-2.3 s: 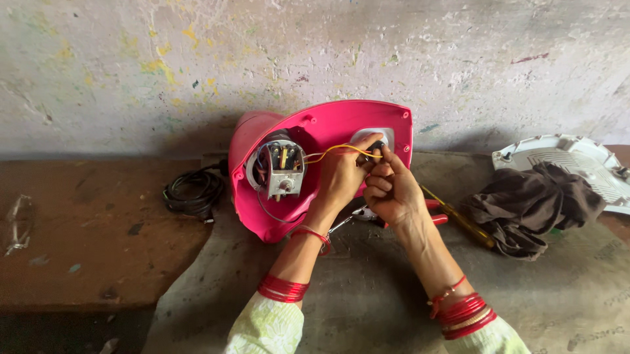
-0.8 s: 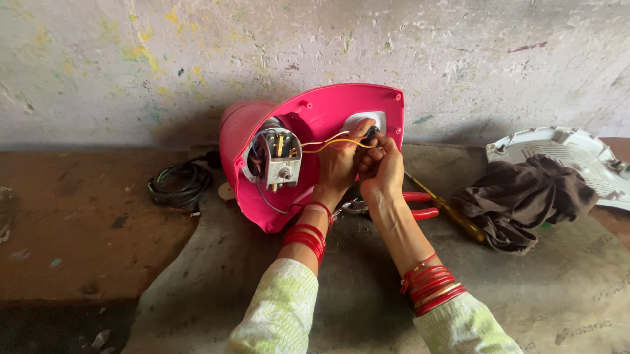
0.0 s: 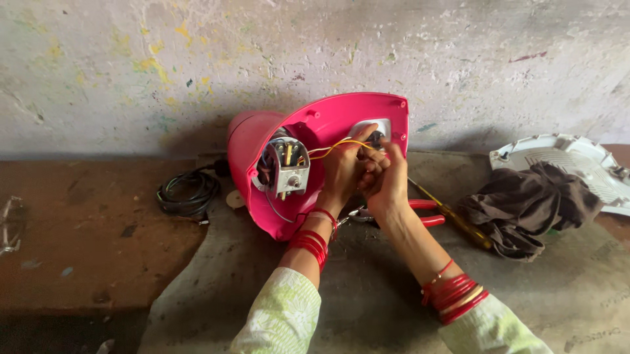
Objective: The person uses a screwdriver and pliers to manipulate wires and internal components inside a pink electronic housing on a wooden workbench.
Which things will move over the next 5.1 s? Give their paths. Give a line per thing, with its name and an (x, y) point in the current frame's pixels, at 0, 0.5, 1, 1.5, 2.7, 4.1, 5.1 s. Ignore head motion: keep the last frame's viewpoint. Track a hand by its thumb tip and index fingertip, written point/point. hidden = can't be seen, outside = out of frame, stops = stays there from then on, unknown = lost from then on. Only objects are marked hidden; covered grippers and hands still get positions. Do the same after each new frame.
left hand: (364, 155)/(373, 126) (367, 147)/(370, 128) (366, 145)/(372, 128) (364, 151)/(368, 125) (367, 147)/(372, 124) (378, 144)/(375, 128) (383, 146)/(372, 128)
right hand: (388, 142)/(370, 151) (372, 133)/(371, 144) (373, 136)/(370, 139) (392, 140)/(373, 148) (374, 134)/(373, 144) (388, 135)/(385, 150) (411, 219)/(403, 200)

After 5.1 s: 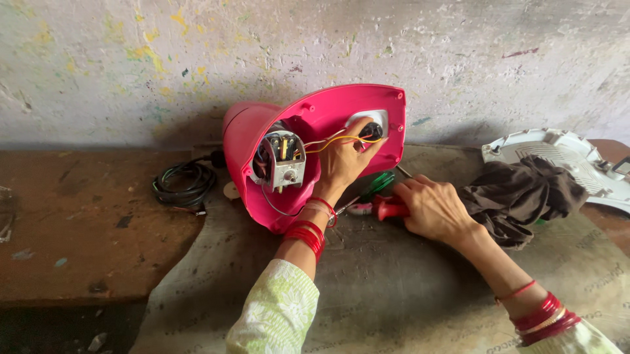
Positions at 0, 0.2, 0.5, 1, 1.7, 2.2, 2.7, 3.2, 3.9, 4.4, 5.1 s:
red-handled pliers: (392, 207) (412, 192) (431, 169) (413, 170) (409, 175) (411, 184) (406, 186) (400, 179) (406, 180) (407, 177) (428, 179)
left hand: (382, 140)/(371, 122) (379, 139)/(373, 124) (372, 142)/(371, 122) (360, 140)/(370, 130) (359, 141)/(370, 132) (376, 158)/(376, 131) (379, 155)/(373, 137) (377, 153)/(372, 136) (383, 156)/(371, 141) stops
right hand: (410, 212)/(401, 193) (421, 199)/(422, 187) (431, 179)/(437, 177) (414, 179)/(421, 193) (407, 183)/(414, 200) (407, 189)/(396, 195) (399, 195)/(397, 185) (393, 198)/(411, 175) (394, 189)/(411, 177) (396, 183)/(414, 176) (424, 174)/(437, 176)

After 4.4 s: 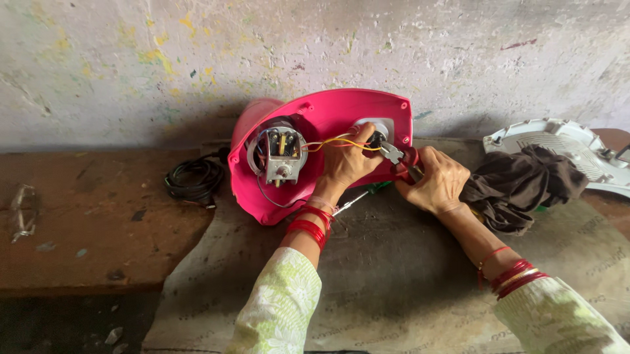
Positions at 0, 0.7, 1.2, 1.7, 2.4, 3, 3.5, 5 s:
red-handled pliers: (408, 166) (429, 167) (459, 154) (436, 159) (431, 154) (428, 145) (420, 143) (435, 170)
right hand: (397, 173)/(415, 165) (425, 163)/(437, 164) (441, 155)/(448, 144) (425, 163)/(437, 147) (444, 171)/(446, 127) (429, 153)/(442, 116) (418, 145)/(430, 117) (413, 183)/(440, 172)

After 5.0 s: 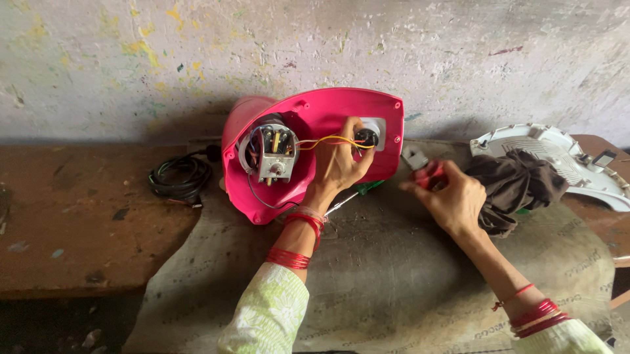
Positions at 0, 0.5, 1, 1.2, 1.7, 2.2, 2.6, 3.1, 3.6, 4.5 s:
red-handled pliers: (428, 172) (433, 165) (424, 177) (422, 176) (419, 177) (437, 190) stops
left hand: (373, 145)/(361, 130) (365, 171)/(350, 158) (376, 155)/(364, 171) (363, 142)/(365, 160) (360, 137)/(366, 146) (358, 140)/(355, 152) (356, 151)/(350, 136) (363, 141)/(356, 139) (359, 143)/(357, 139) (355, 146)/(350, 146)
right hand: (407, 185)/(432, 174) (415, 177)/(440, 165) (409, 187)/(429, 174) (408, 188)/(428, 175) (408, 186)/(427, 172) (384, 157)/(381, 156) (374, 156)/(373, 138) (384, 161)/(384, 154) (384, 163)/(382, 157) (389, 156)/(385, 136)

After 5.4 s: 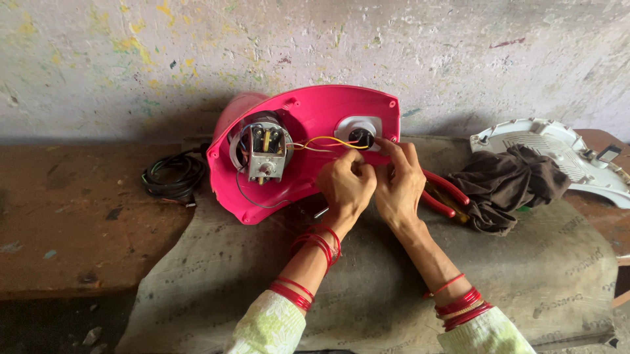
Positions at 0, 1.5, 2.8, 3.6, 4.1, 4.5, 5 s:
left hand: (363, 162)/(362, 163) (362, 150)/(358, 133) (363, 148)/(366, 122) (370, 133)/(367, 114) (370, 133)/(368, 113) (368, 133)/(366, 111) (367, 133)/(362, 107)
right hand: (381, 164)/(378, 138) (377, 143)/(368, 141) (375, 134)/(371, 142) (377, 125)/(376, 130) (378, 123)/(378, 134) (380, 123)/(379, 133) (385, 123)/(369, 127)

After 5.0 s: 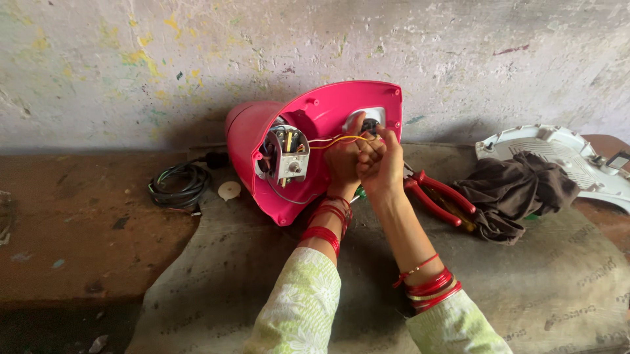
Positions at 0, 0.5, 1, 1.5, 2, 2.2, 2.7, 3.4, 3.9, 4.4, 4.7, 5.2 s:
left hand: (370, 139)/(364, 113) (367, 136)/(361, 114) (369, 134)/(364, 136) (364, 136)/(362, 139) (364, 137)/(361, 140) (364, 138)/(359, 135) (368, 143)/(360, 122) (377, 139)/(361, 114) (373, 141)/(362, 113) (378, 140)/(360, 119) (373, 141)/(364, 146) (411, 189)/(400, 190)
right hand: (387, 129)/(371, 134) (371, 132)/(366, 128) (375, 125)/(367, 125) (377, 117)/(366, 130) (378, 116)/(364, 130) (373, 119)/(365, 131) (373, 121)/(371, 134) (403, 141)/(405, 133) (375, 133)/(375, 128) (416, 147)/(417, 139) (414, 161)/(411, 157) (412, 156)/(414, 150)

